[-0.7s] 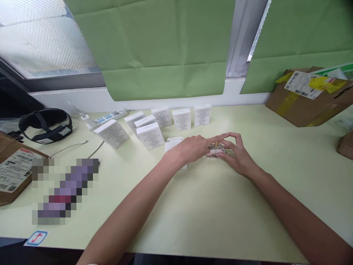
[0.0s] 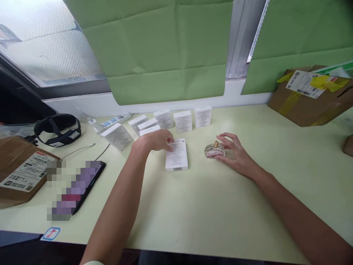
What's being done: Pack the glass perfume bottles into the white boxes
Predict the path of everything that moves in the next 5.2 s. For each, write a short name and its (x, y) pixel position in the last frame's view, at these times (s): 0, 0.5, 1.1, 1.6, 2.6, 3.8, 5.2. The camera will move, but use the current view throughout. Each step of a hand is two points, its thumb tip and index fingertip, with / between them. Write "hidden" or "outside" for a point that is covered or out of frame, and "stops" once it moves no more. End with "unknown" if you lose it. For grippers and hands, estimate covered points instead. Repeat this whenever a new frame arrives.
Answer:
round glass perfume bottle: (214, 150) (221, 139) (204, 120) (204, 127) (204, 133) (205, 137) (219, 149)
open white perfume box: (176, 155) (188, 154) (201, 144) (204, 148) (205, 148) (205, 149) (220, 167)
left hand: (174, 151)/(173, 144) (186, 148)/(184, 143) (200, 139)/(198, 136) (201, 141)/(202, 137) (201, 141)/(195, 137) (201, 142)/(200, 139) (212, 156)/(213, 151)
right hand: (218, 156)/(216, 138) (223, 141)/(222, 131) (207, 126)/(211, 115) (209, 130)/(210, 122) (206, 136)/(212, 129) (208, 135)/(210, 139) (221, 146)/(220, 151)

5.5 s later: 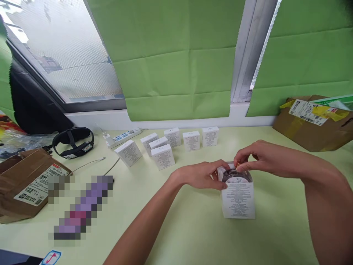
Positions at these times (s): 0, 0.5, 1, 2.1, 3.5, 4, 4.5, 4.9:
round glass perfume bottle: (237, 177) (241, 175) (244, 159) (238, 155) (238, 155) (238, 154) (234, 153) (233, 153)
open white perfume box: (238, 198) (234, 209) (223, 186) stops
closed white perfume box: (163, 157) (163, 157) (165, 156) (201, 156) stops
closed white perfume box: (159, 145) (159, 145) hidden (161, 149) (167, 165) stops
gold perfume cap: hidden hidden hidden hidden (165, 144) (166, 141) (195, 141) (234, 142)
left hand: (228, 189)/(233, 173) (224, 191)/(227, 176) (174, 154)/(172, 140) (160, 147)/(161, 139) unknown
right hand: (238, 168)/(237, 174) (249, 165)/(245, 165) (247, 149)/(249, 153) (244, 142)/(244, 134) (274, 134)/(272, 129) (249, 161)/(242, 150) (235, 157)/(231, 156) (235, 157)/(229, 155)

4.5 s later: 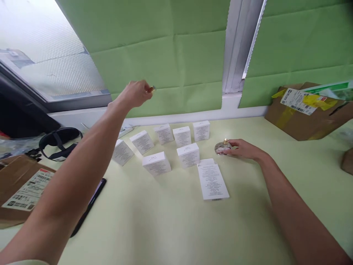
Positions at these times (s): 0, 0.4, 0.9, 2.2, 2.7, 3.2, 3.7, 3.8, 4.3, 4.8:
round glass perfume bottle: (223, 148) (222, 148) (222, 148) (225, 142) (214, 143) (203, 155) (201, 161) (202, 161) (201, 163) (201, 164)
open white perfume box: (212, 180) (212, 180) (212, 180) (213, 180) (208, 168) (207, 167) (207, 169) (206, 169) (205, 171) (205, 171)
gold perfume cap: (183, 139) (220, 140) (225, 140) (231, 133) (220, 136) (203, 152) (197, 159) (198, 159) (197, 164) (199, 164)
right hand: (224, 152)/(222, 150) (224, 152)/(219, 150) (224, 152)/(219, 151) (225, 145)/(220, 141) (217, 144)/(206, 134) (207, 156)/(201, 149) (206, 161)/(200, 154) (207, 162)/(202, 155) (205, 168)/(206, 160) (205, 167)/(207, 161)

